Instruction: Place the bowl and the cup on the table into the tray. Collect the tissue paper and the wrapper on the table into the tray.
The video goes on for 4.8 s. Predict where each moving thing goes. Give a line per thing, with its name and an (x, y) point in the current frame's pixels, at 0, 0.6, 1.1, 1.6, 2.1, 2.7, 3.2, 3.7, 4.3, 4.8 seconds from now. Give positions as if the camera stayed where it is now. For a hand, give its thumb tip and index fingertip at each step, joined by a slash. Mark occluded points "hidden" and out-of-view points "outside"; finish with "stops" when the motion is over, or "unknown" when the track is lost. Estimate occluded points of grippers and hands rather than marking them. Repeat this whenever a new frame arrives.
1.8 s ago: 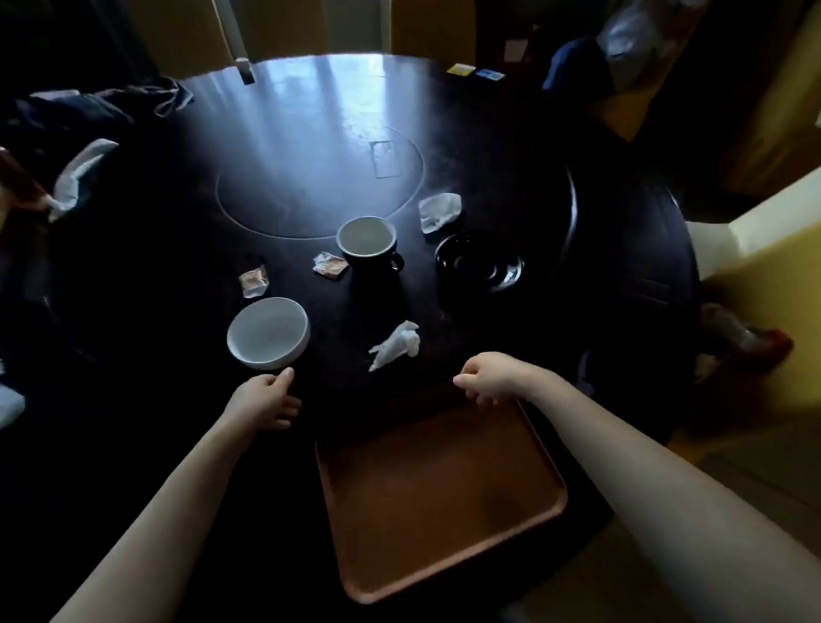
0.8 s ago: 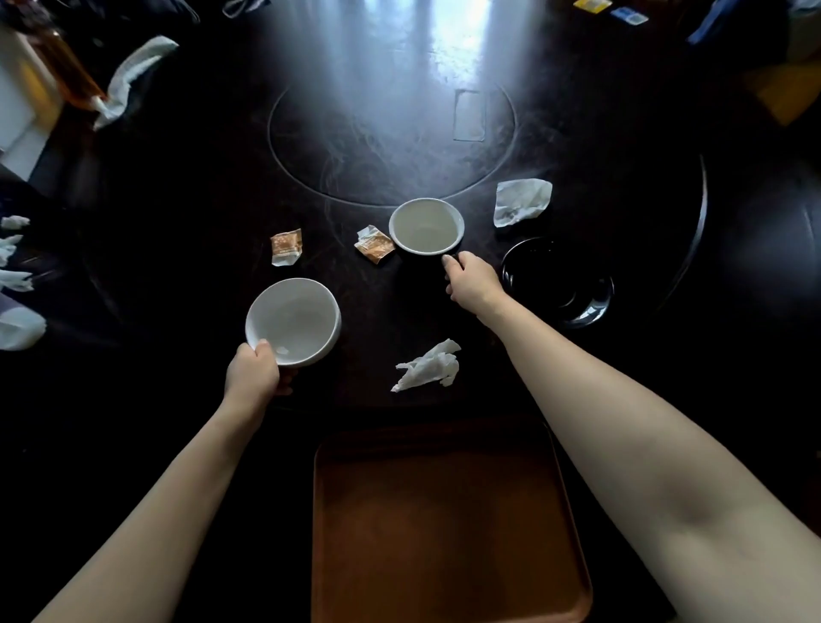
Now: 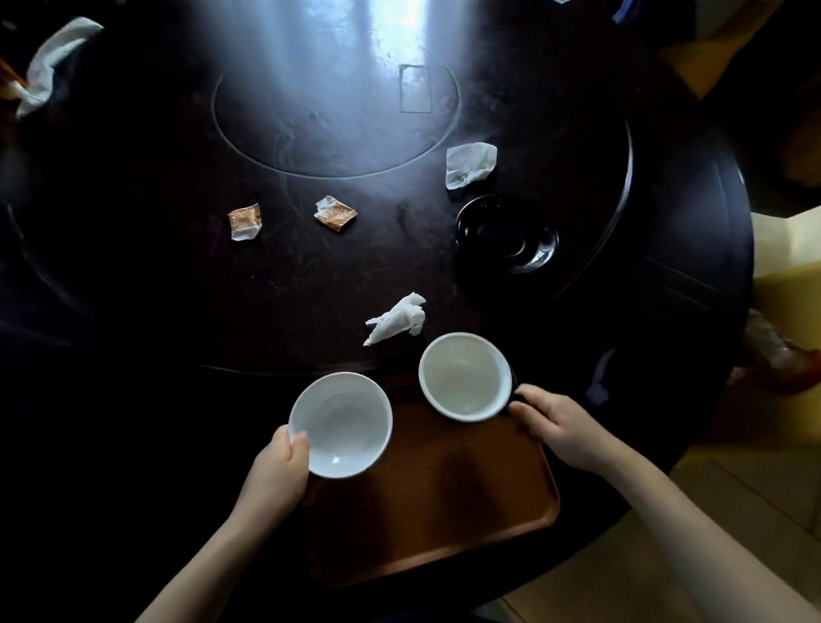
white bowl: (340, 425) (363, 422) (362, 422) (363, 423) (362, 422) (365, 417) (325, 423) (357, 437) stops
black cup with white inside: (464, 378) (463, 396) stops
black saucer: (505, 235) (505, 235) (505, 235) (505, 236) (510, 269) (482, 520) (413, 480) (385, 459) (360, 456) (360, 456)
left hand: (302, 428)/(312, 431) (331, 423)/(335, 427) (327, 425)/(327, 420) (324, 418)/(330, 416) (325, 421)/(333, 424) (333, 436)/(339, 429) (281, 454)/(300, 456) (311, 463)/(333, 465) (315, 417)/(313, 424) (246, 233)/(225, 246)
right hand: (503, 401)/(509, 414) (507, 394)/(502, 393) (503, 389)/(499, 384) (542, 248)/(545, 258) (551, 292)/(558, 298) (542, 543)/(542, 552) (464, 510)/(466, 516) (427, 472)/(434, 462) (418, 483)/(424, 456) (385, 304)/(389, 283)

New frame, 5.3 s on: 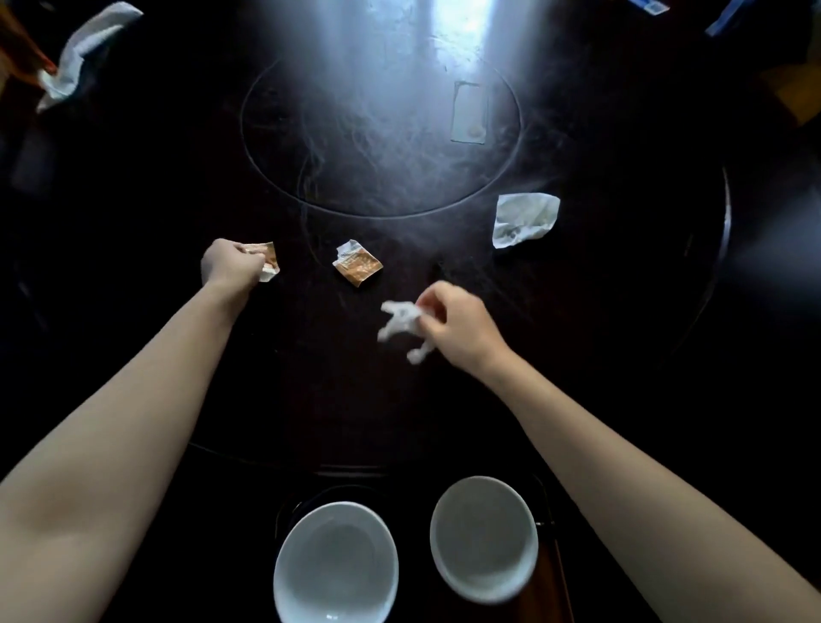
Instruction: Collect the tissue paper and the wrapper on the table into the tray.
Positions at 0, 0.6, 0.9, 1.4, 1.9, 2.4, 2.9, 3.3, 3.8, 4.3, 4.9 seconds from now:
twisted white tissue: (405, 324) (359, 263) (362, 268) (432, 307) (440, 319) (436, 330) (495, 391) (476, 575) outside outside outside
flat white tissue: (525, 218) (525, 218) (525, 218) (525, 218) (516, 218) (505, 233) (467, 342) (458, 504) outside outside (751, 500)
orange and white wrapper: (263, 261) (308, 309) (318, 315) (415, 280) (432, 289) (428, 301) hidden hidden hidden hidden (489, 613)
orange and white wrapper: (357, 263) (351, 267) (348, 270) (399, 280) (408, 294) (404, 305) hidden hidden hidden outside (467, 617)
left hand: (259, 261)/(249, 258) (297, 300)/(303, 295) (307, 310)/(313, 301) (425, 282)/(434, 277) (440, 309)/(441, 303) (434, 318)/(432, 313) (479, 364)/(496, 354) (472, 557)/(484, 566) outside outside/(475, 618) outside/(638, 619)
right hand: (422, 316)/(419, 309) (378, 264)/(378, 247) (376, 266)/(369, 260) (424, 290)/(420, 284) (524, 210)/(538, 196) (524, 228)/(518, 231) (490, 352)/(486, 342) (474, 524)/(478, 515) outside outside (778, 519)/(767, 511)

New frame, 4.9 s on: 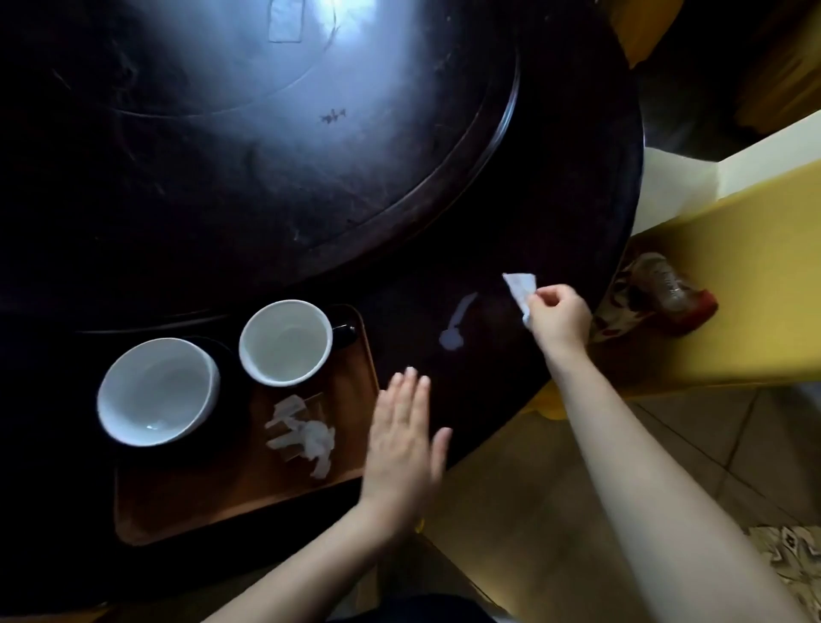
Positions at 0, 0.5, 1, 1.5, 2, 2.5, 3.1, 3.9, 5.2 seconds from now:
flat white tissue: (522, 292) (487, 271) (436, 353) (486, 338) (482, 356) (469, 387) (439, 299) (479, 291) (341, 409)
left hand: (446, 427)/(421, 382) (464, 430)/(429, 391) (462, 433)/(422, 391) (462, 433)/(422, 392) (461, 432)/(423, 391) (462, 433)/(424, 392) (462, 431)/(422, 390) (462, 431)/(424, 391) (307, 500)/(332, 475)
right hand: (533, 296)/(531, 295) (495, 282)/(498, 271) (449, 355)/(437, 350) (495, 335)/(484, 337) (492, 347)/(482, 343) (478, 392)/(470, 381) (448, 308)/(440, 301) (486, 288)/(480, 295) (357, 408)/(353, 408)

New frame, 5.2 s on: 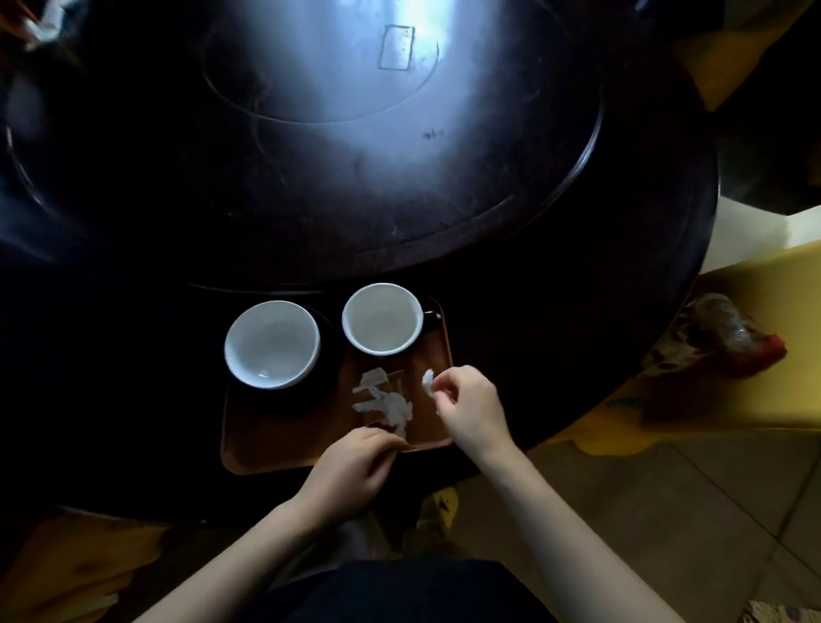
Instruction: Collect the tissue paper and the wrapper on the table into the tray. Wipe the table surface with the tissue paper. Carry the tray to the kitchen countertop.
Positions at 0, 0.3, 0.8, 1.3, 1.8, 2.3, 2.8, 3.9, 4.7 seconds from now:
white bowl: (272, 344) (272, 344) (272, 344) (272, 344) (272, 344) (272, 344) (272, 344) (342, 330) (482, 331)
black cup with white inside: (382, 321) (382, 321) (382, 321) (382, 321) (382, 321) (382, 321) (382, 321) (470, 307) (653, 394)
black saucer: (289, 392) (289, 392) (289, 392) (289, 392) (289, 392) (289, 392) (289, 392) (345, 392) (441, 383)
brown tray: (337, 385) (337, 385) (337, 385) (337, 385) (337, 385) (337, 385) (337, 385) (406, 393) (508, 434)
twisted white tissue: (391, 409) (391, 409) (339, 429) (320, 438) (320, 438) (320, 438) (320, 438) (367, 453) (424, 460)
flat white tissue: (430, 382) (405, 376) (406, 396) (410, 386) (423, 396) (423, 396) (423, 396) (503, 411) (603, 525)
orange and white wrapper: (394, 383) (394, 383) (394, 383) (394, 383) (394, 383) (394, 383) (394, 383) (463, 408) (557, 489)
orange and white wrapper: (373, 383) (373, 383) (336, 412) (325, 420) (325, 420) (325, 420) (325, 420) (376, 429) (451, 443)
left hand: (397, 453)/(411, 442) (307, 446)/(321, 439) (231, 427)/(222, 392) (229, 400)/(227, 382) (230, 373)/(224, 365) (228, 382)/(215, 378) (232, 369)/(223, 381) (278, 346)/(284, 341) (409, 296)/(412, 305)
right hand: (439, 386)/(435, 386) (404, 396)/(415, 384) (354, 440)/(352, 433) (409, 396)/(415, 389) (448, 347)/(461, 359) (442, 359)/(457, 363) (444, 345)/(455, 355) (527, 361)/(518, 356) (687, 523)/(673, 505)

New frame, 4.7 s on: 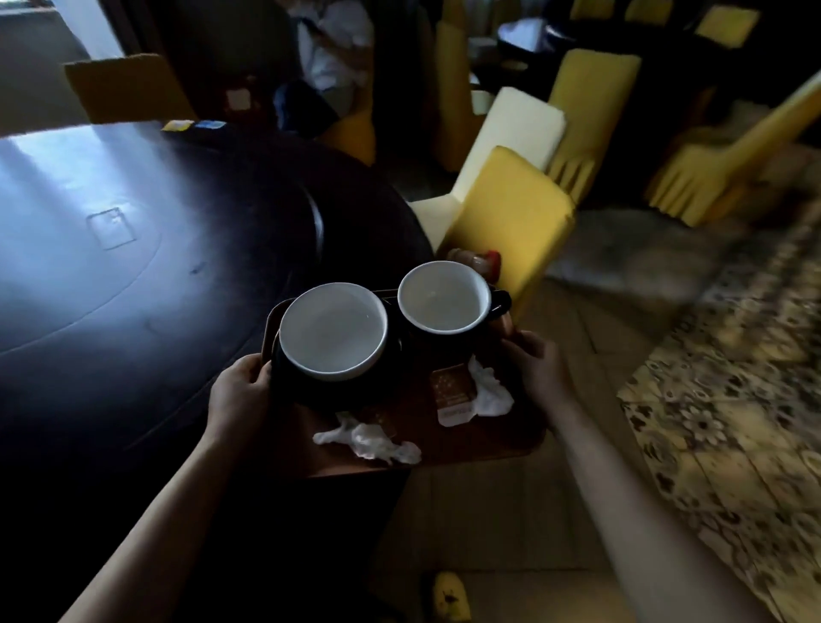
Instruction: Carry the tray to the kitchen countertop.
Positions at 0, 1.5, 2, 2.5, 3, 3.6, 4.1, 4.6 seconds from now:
white bowl: (333, 330) outside hidden hidden hidden hidden hidden hidden
black saucer: (339, 388) outside outside hidden hidden hidden hidden hidden
brown tray: (400, 384) outside hidden hidden hidden hidden hidden hidden
twisted white tissue: (368, 441) outside outside hidden hidden hidden hidden hidden
orange and white wrapper: (453, 394) outside hidden hidden hidden hidden hidden hidden
orange and white wrapper: (377, 423) outside outside hidden hidden hidden hidden hidden
left hand: (274, 361)/(281, 368) outside outside unknown

